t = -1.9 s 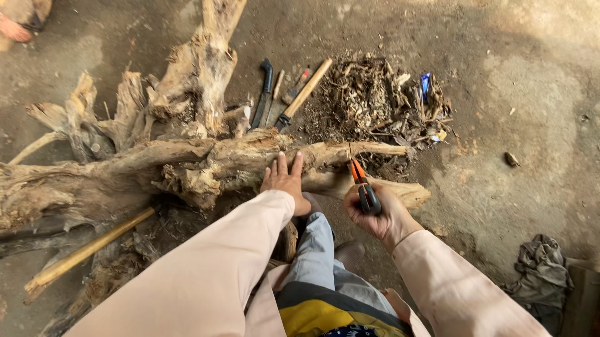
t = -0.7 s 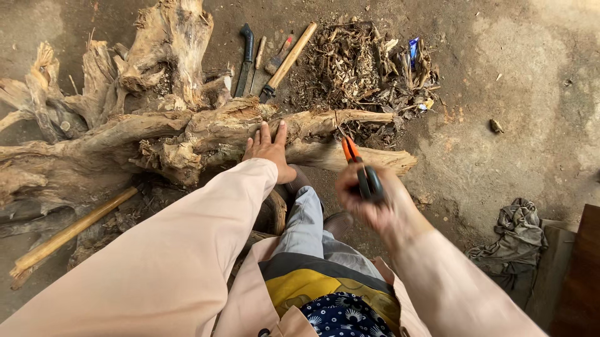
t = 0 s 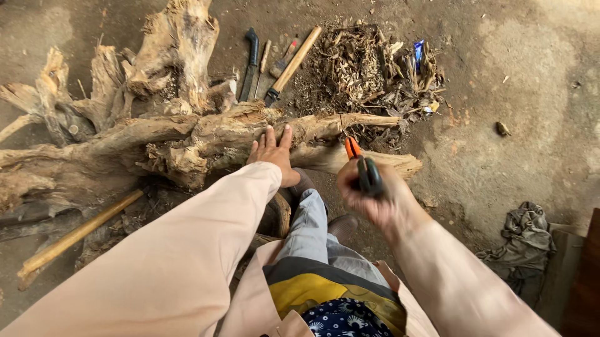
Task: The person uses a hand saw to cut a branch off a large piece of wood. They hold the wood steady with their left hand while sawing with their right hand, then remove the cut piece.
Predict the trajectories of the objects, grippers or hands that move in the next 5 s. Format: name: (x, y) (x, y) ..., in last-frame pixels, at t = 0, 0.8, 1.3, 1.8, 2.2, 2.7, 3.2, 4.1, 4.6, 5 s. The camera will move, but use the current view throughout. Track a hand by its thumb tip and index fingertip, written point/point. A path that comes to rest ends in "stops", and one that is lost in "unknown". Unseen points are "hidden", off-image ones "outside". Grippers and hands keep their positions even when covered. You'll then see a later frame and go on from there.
orange and black hand saw: (356, 154) (354, 158) (353, 155) (353, 157) (356, 159) (354, 156) (353, 151) (360, 167) (355, 153) (359, 158)
right hand: (360, 163)/(353, 163) (366, 161)/(358, 172) (366, 158)/(358, 170) (364, 162)/(358, 175) (370, 163)/(356, 171) (364, 160)/(358, 173) (364, 156)/(358, 167) (374, 177)/(367, 189) (362, 154)/(354, 161) (375, 167)/(369, 173)

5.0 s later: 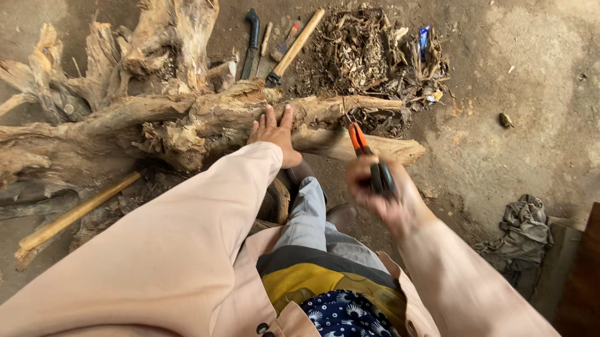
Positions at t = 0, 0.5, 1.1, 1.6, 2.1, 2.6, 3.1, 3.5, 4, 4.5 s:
orange and black hand saw: (360, 142) (358, 134) (355, 127) (356, 127) (355, 131) (354, 133) (465, 217) (421, 60) (392, 52) (404, 48)
left hand: (294, 158)/(287, 103) (297, 159)/(288, 103) (298, 158)/(289, 105) (296, 158)/(288, 104) (295, 156)/(287, 103) (294, 156)/(286, 102) (295, 160)/(283, 105) (301, 144)/(277, 95) (304, 106)/(293, 99) (305, 108)/(291, 106)
right hand: (376, 152)/(370, 157) (364, 138)/(358, 139) (360, 125)/(352, 125) (366, 135)/(356, 135) (362, 140)/(353, 139) (366, 147)/(352, 150) (465, 263)/(459, 278) (397, 87)/(410, 93) (383, 83)/(400, 77) (387, 86)/(411, 66)

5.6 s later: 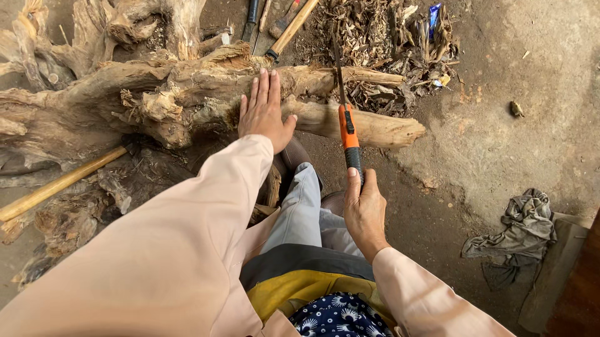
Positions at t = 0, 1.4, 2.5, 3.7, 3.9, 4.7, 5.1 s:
orange and black hand saw: (348, 127) (325, 106) (358, 142) (352, 136) (344, 113) (354, 142) (358, 156)
left hand: (291, 116)/(271, 69) (287, 119)/(274, 72) (284, 134)/(284, 83) (285, 140)/(286, 87) stops
right hand: (351, 169)/(353, 183) (323, 158)/(329, 168) (377, 168)/(353, 169) (367, 155)/(345, 160) (353, 123)/(337, 128) (369, 163)/(354, 177) (374, 180)/(359, 194)

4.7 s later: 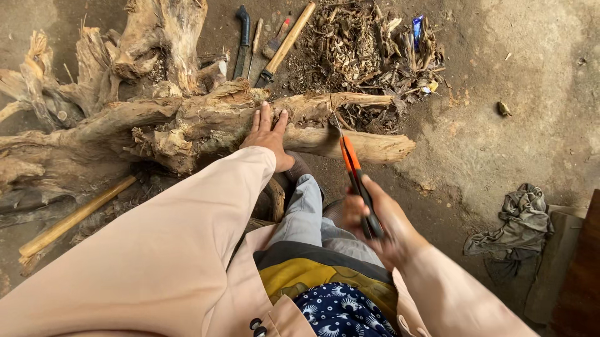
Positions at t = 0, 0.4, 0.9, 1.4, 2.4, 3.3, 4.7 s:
orange and black hand saw: (351, 157) (356, 171) (356, 163) (356, 158) (350, 144) (346, 136) (343, 132)
right hand: (367, 177)/(353, 190) (373, 193)/(359, 207) (376, 185)/(363, 198) (377, 180)/(366, 193) (363, 150)/(352, 163) (359, 142)/(347, 149) (350, 131)/(341, 137)

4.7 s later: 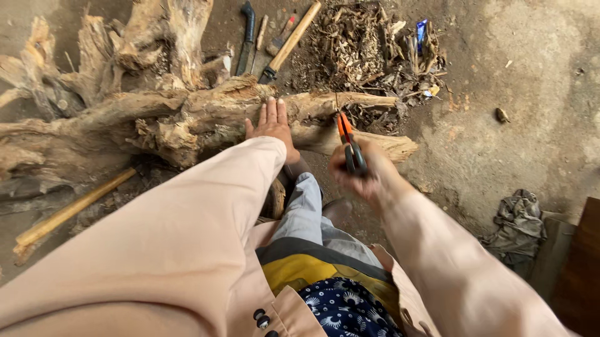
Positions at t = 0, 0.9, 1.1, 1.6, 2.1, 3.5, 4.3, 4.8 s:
orange and black hand saw: (346, 131) (347, 140) (347, 149) (354, 155) (356, 162) (357, 166) (349, 146) (355, 155)
right hand: (353, 130)/(343, 136) (358, 147)/(347, 157) (365, 164)/(352, 176) (372, 176)/(361, 188) (375, 181)/(364, 195) (376, 192)/(366, 206) (361, 160)/(356, 179) (370, 170)/(363, 189)

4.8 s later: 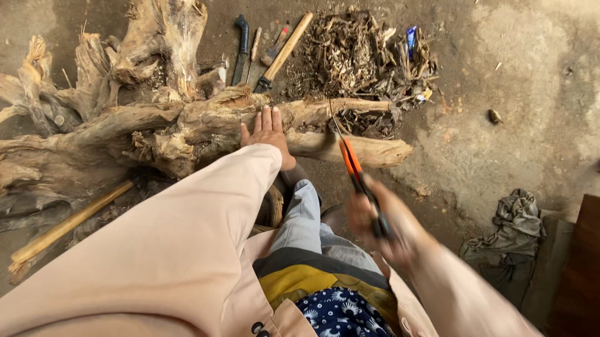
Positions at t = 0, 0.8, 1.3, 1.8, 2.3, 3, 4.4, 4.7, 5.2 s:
orange and black hand saw: (351, 160) (340, 137) (339, 137) (340, 134) (341, 135) (352, 149) (352, 155) (353, 165) (357, 169)
right hand: (366, 175)/(360, 194) (356, 144)/(344, 159) (352, 145)/(341, 157) (353, 143)/(339, 152) (349, 142)/(339, 149) (370, 162)/(361, 174) (369, 168)/(358, 186) (370, 182)/(361, 197) (374, 182)/(371, 208)

